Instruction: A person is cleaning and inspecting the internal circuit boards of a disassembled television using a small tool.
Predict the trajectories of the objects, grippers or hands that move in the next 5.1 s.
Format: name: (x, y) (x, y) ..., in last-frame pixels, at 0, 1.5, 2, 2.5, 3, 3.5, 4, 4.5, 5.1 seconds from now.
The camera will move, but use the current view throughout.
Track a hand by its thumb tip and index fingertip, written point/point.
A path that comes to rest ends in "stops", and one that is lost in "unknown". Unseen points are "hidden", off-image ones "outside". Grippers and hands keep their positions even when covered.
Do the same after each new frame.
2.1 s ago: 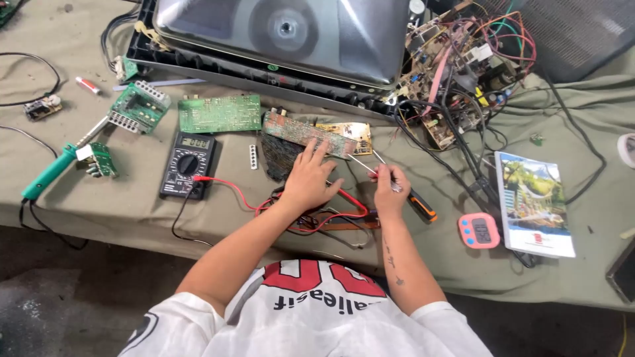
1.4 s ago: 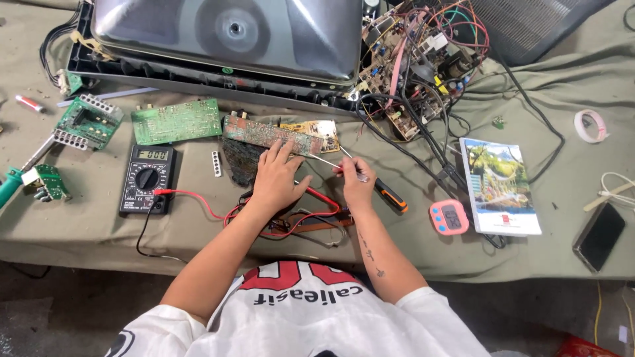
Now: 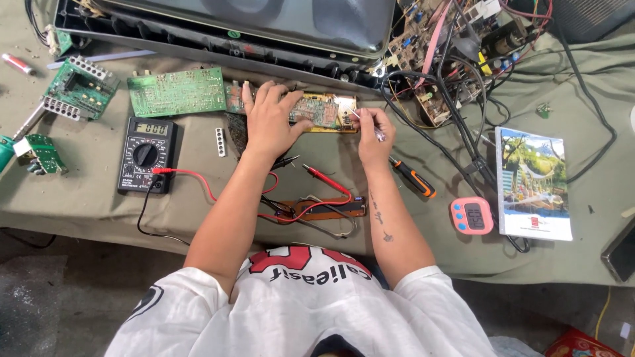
small screwdriver with red and clear handle: (367, 123) (355, 112) stops
left hand: (308, 126)/(300, 95) (318, 115)/(310, 85) stops
right hand: (363, 108)/(354, 113) (368, 92)/(351, 110) stops

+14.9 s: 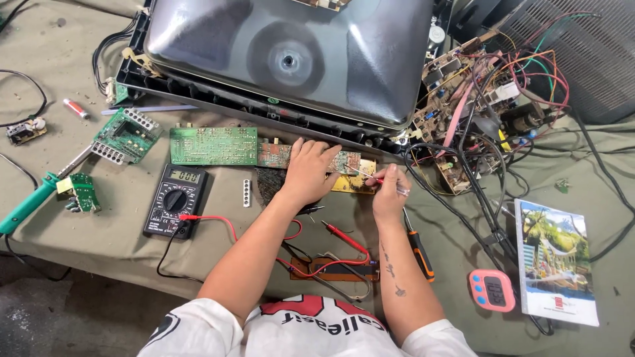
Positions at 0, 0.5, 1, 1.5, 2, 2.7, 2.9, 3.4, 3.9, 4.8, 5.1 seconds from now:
right hand: (394, 164)/(373, 178) (390, 164)/(370, 180) (397, 164)/(375, 177) (389, 165)/(369, 178) (394, 165)/(372, 178) (397, 163)/(374, 176) (396, 164)/(374, 177) (390, 166)/(369, 177) (378, 170)/(362, 183) (383, 166)/(365, 178) (386, 165)/(367, 178)

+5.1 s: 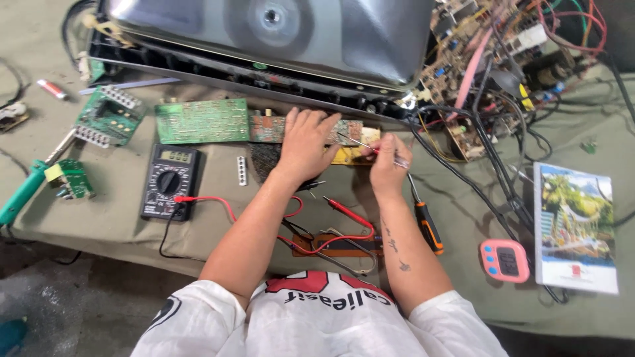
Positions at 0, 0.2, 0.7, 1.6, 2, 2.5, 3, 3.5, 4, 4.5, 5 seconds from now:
right hand: (389, 133)/(369, 149) (391, 134)/(371, 149) (394, 133)/(374, 149) (387, 135)/(368, 152) (397, 130)/(375, 147) (394, 133)/(373, 149) (401, 129)/(377, 147) (395, 131)/(373, 148) (392, 134)/(370, 150) (397, 130)/(374, 148) (401, 129)/(377, 146)

